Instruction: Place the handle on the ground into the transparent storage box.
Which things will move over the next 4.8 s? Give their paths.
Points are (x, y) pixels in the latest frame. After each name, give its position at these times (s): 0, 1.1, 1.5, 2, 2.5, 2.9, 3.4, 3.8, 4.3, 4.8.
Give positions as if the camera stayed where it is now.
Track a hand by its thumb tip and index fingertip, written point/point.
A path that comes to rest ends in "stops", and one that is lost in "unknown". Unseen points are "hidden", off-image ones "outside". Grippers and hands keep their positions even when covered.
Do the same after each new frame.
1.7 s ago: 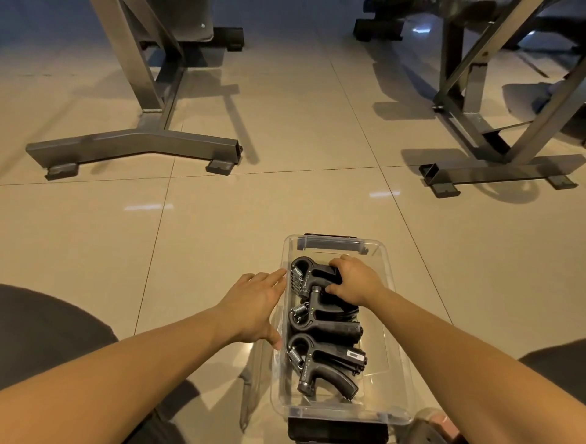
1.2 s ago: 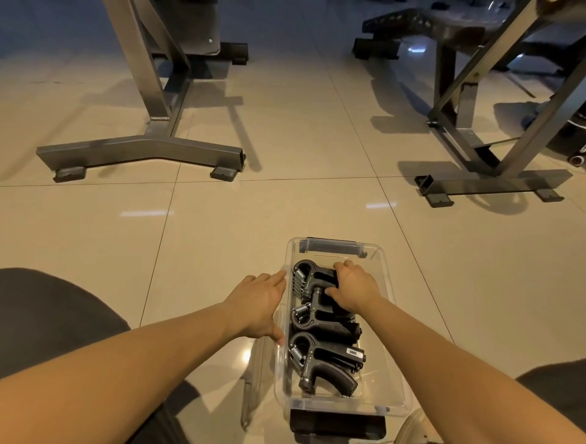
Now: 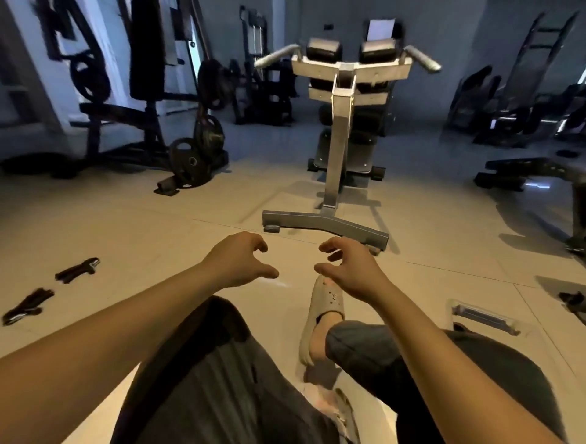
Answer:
black hand grip strengthener with white counter: (27, 307) (27, 307) (27, 307) (36, 300) (41, 304) (42, 283) (50, 237) (66, 205) (136, 215) (330, 251)
black hand grip strengthener: (78, 270) (78, 270) (78, 270) (74, 267) (84, 277) (82, 261) (104, 218) (132, 186) (211, 197) (416, 251)
left hand: (280, 272)/(267, 246) (15, 247)/outside (29, 267)/(3, 271) (46, 286)/(27, 286) (49, 292)/(40, 289) (54, 273)/(38, 267) (67, 231)/(53, 217) (88, 203)/(77, 182) (164, 217)/(161, 185) (358, 264)/(362, 227)
right hand: (315, 264)/(319, 244) (62, 227)/(66, 217) (70, 246)/(73, 241) (66, 267)/(69, 260) (76, 277)/(81, 270) (72, 261)/(82, 255) (91, 218)/(103, 212) (118, 188)/(130, 181) (189, 203)/(206, 193) (394, 256)/(411, 242)

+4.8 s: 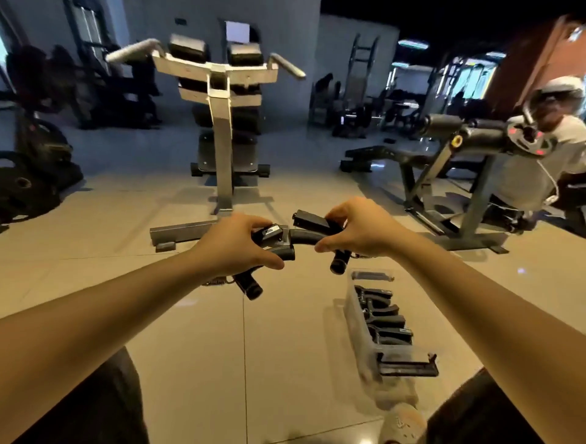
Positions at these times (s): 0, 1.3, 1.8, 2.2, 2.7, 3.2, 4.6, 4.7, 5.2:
black hand grip strengthener with white counter: (256, 257) (346, 281) (348, 285) (339, 290) (346, 288) (344, 288) (362, 272) (370, 267) (376, 269)
black hand grip strengthener: (327, 237) (385, 293) (379, 314) stops
left hand: (285, 262)/(279, 227) (368, 282)/(355, 267) (367, 287)/(357, 270) (359, 293)/(348, 275) (364, 292)/(354, 274) (362, 292)/(353, 273) (371, 271)/(363, 262) (358, 263)/(357, 265) (360, 263)/(364, 264)
right hand: (314, 246)/(323, 230) (375, 292)/(389, 286) (382, 293)/(396, 294) (390, 291)/(393, 293) (395, 305)/(391, 296) (396, 318)/(392, 308) (378, 272)/(376, 275) (387, 269)/(385, 272) (384, 277)/(383, 260)

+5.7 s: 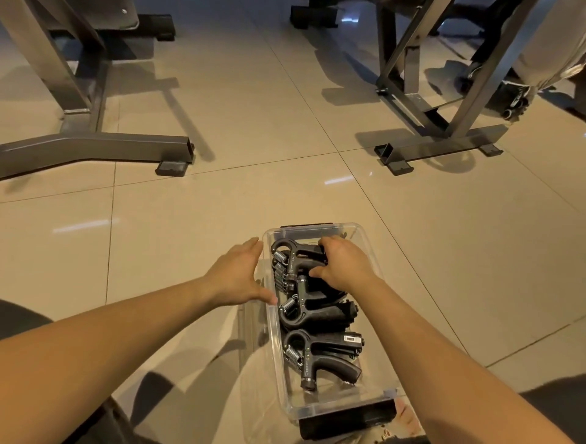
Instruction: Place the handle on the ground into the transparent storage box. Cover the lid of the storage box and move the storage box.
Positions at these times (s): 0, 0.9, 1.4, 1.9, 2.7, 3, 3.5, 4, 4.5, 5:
black hand grip strengthener with white counter: (300, 259) (300, 263) (306, 272) (306, 272) (306, 272) (306, 272) (306, 272) (306, 272) hidden hidden
transparent lid with black handle: hidden hidden hidden hidden outside outside outside (421, 340) (343, 314) (333, 313)
left hand: (280, 303)/(262, 242) (282, 300)/(268, 240) (312, 312)/(303, 265) outside/(507, 401) outside outside (520, 433)/(511, 389) (368, 334)/(357, 335) (293, 327)/(277, 312) (279, 319)/(265, 302)
right hand: (309, 270)/(320, 244) (311, 270)/(318, 247) (402, 269)/(402, 264) outside outside outside (581, 415)/(580, 411) (413, 298)/(414, 290) (330, 290)/(337, 274) (327, 257)/(336, 257)

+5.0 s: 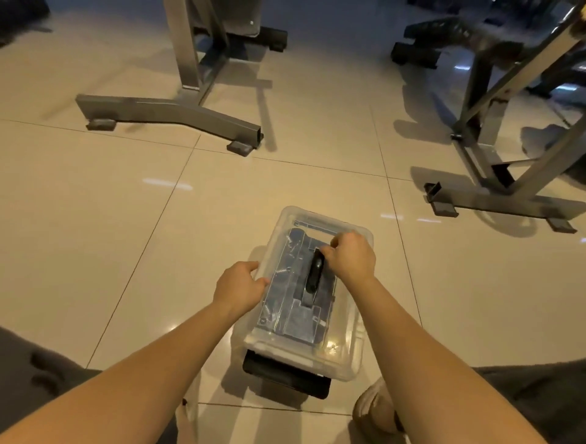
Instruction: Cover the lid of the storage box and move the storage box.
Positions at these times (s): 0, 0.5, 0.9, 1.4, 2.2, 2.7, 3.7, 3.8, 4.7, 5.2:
transparent storage box with black latches: (307, 302) (285, 277) (287, 276) (292, 275) (288, 272) (126, 271) hidden hidden hidden hidden
transparent lid with black handle: (310, 288) (285, 268) (286, 266) (287, 263) (282, 260) (115, 243) hidden hidden hidden hidden
left hand: (266, 275)/(262, 261) (250, 230)/(252, 219) (235, 234)/(201, 219) (228, 282)/(211, 286) (215, 277)/(208, 271) outside unknown
right hand: (326, 245)/(334, 249) (344, 229)/(345, 235) (337, 235)/(350, 241) (337, 239)/(343, 241) (338, 238)/(337, 237) (209, 192)/(210, 185) unknown

